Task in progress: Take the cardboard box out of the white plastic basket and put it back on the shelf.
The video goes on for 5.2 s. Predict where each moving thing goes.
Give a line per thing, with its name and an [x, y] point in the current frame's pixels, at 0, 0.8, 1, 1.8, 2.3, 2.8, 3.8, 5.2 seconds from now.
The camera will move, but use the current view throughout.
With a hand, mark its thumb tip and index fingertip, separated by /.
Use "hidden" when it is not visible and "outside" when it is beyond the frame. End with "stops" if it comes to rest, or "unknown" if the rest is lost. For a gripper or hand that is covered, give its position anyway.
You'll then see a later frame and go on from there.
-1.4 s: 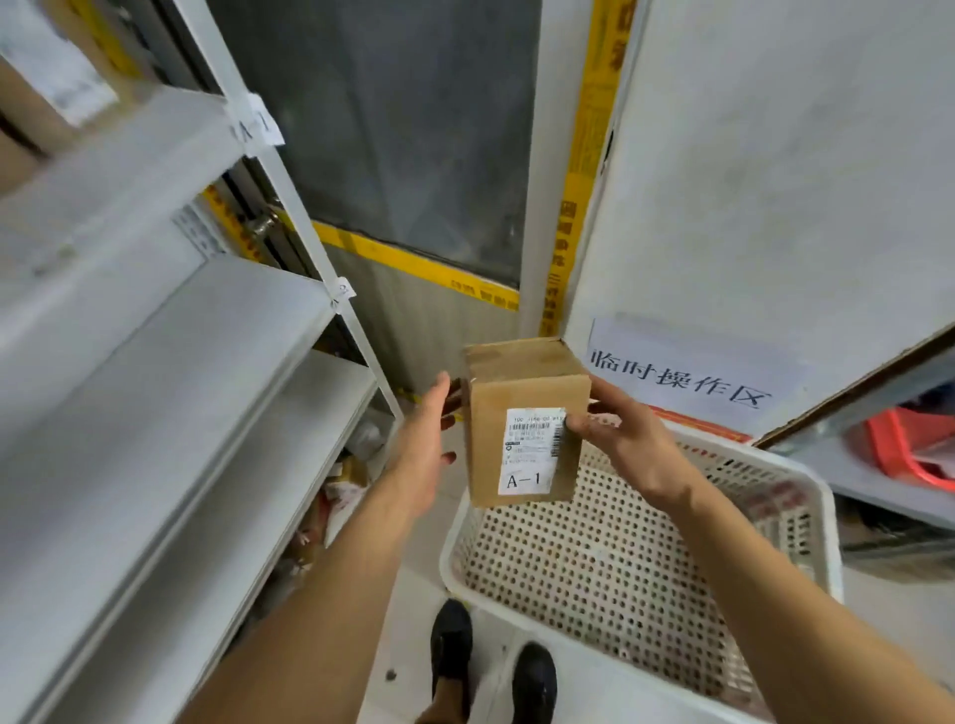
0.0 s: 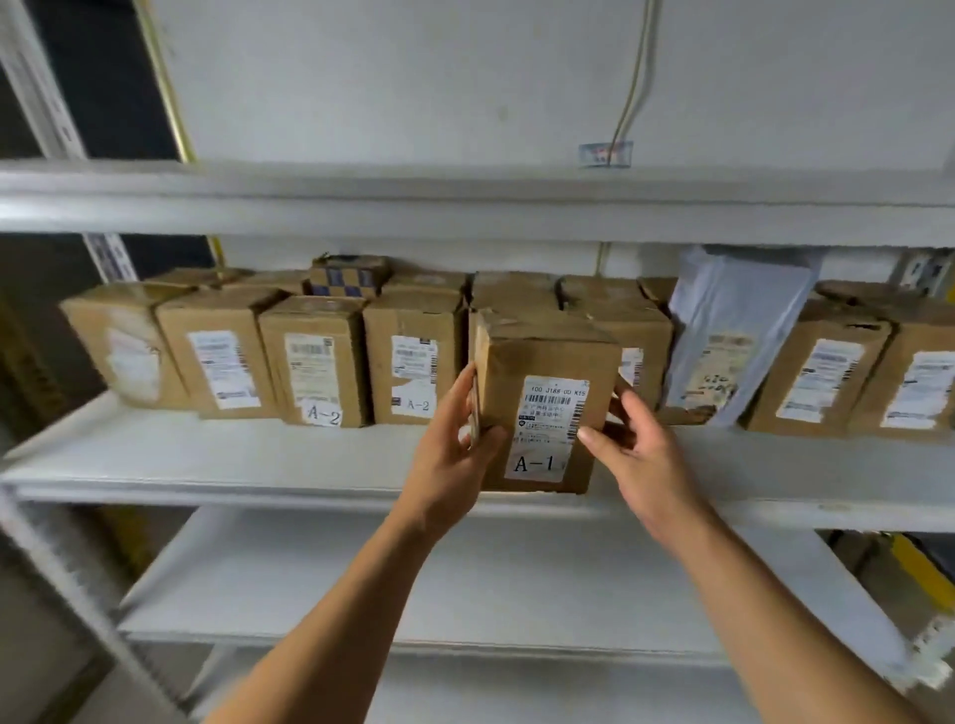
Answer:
cardboard box labeled A-1: [543, 406] [154, 410] [121, 401] [125, 390] [138, 390] stops
left hand: [494, 430]/[473, 358] [60, 427]/[42, 379] [21, 410]/[24, 367] [90, 293]/[87, 261] [109, 296]/[119, 279] [93, 298]/[106, 287] [133, 295]/[139, 274] [495, 342]/[495, 281]
right hand: [580, 431]/[590, 382] [163, 426]/[184, 380] [115, 410]/[150, 361] [99, 384]/[115, 314] [125, 383]/[135, 320] [235, 343]/[226, 290] [308, 356]/[308, 310] [556, 333]/[558, 284]

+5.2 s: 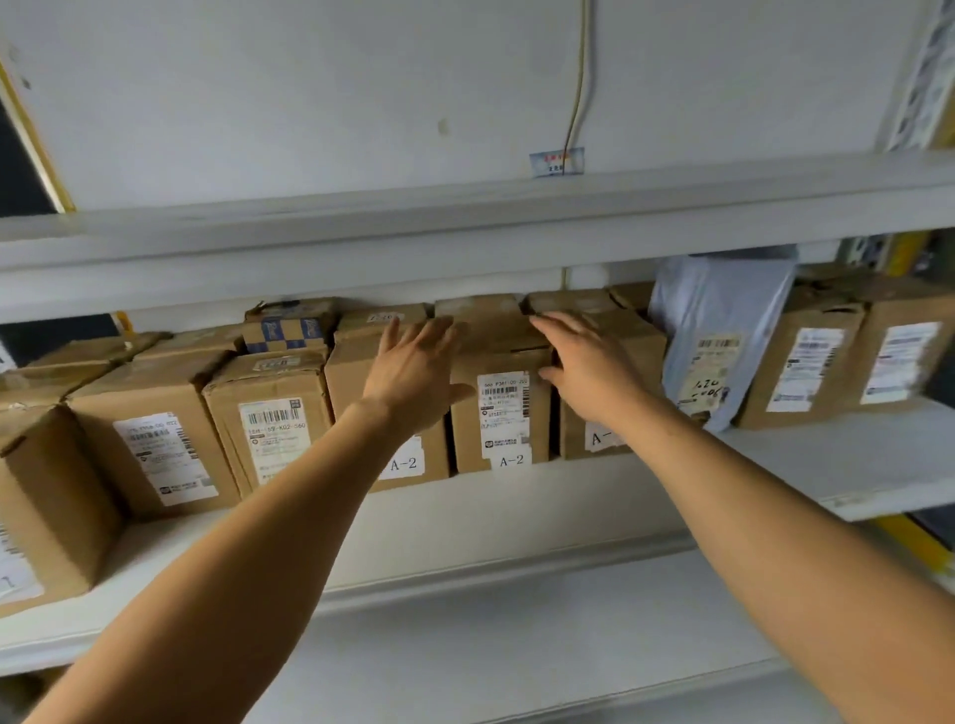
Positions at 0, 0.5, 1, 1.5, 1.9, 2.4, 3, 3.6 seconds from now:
cardboard box with white shipping label: [895, 346] [895, 346] [895, 346] [895, 346] [895, 346] [867, 350] [853, 355] [871, 354]
left hand: [474, 383]/[464, 314] [588, 367]/[571, 306] [710, 318]/[679, 320] [771, 328]/[761, 299] [804, 331]/[804, 300] [797, 343]/[801, 305] [797, 349]/[796, 310] [782, 345]/[788, 309]
right hand: [541, 363]/[535, 308] [614, 364]/[612, 313] [753, 331]/[772, 284] [823, 323]/[834, 284] [856, 337]/[849, 301] outside [944, 300]/[905, 320] [885, 331]/[888, 289]

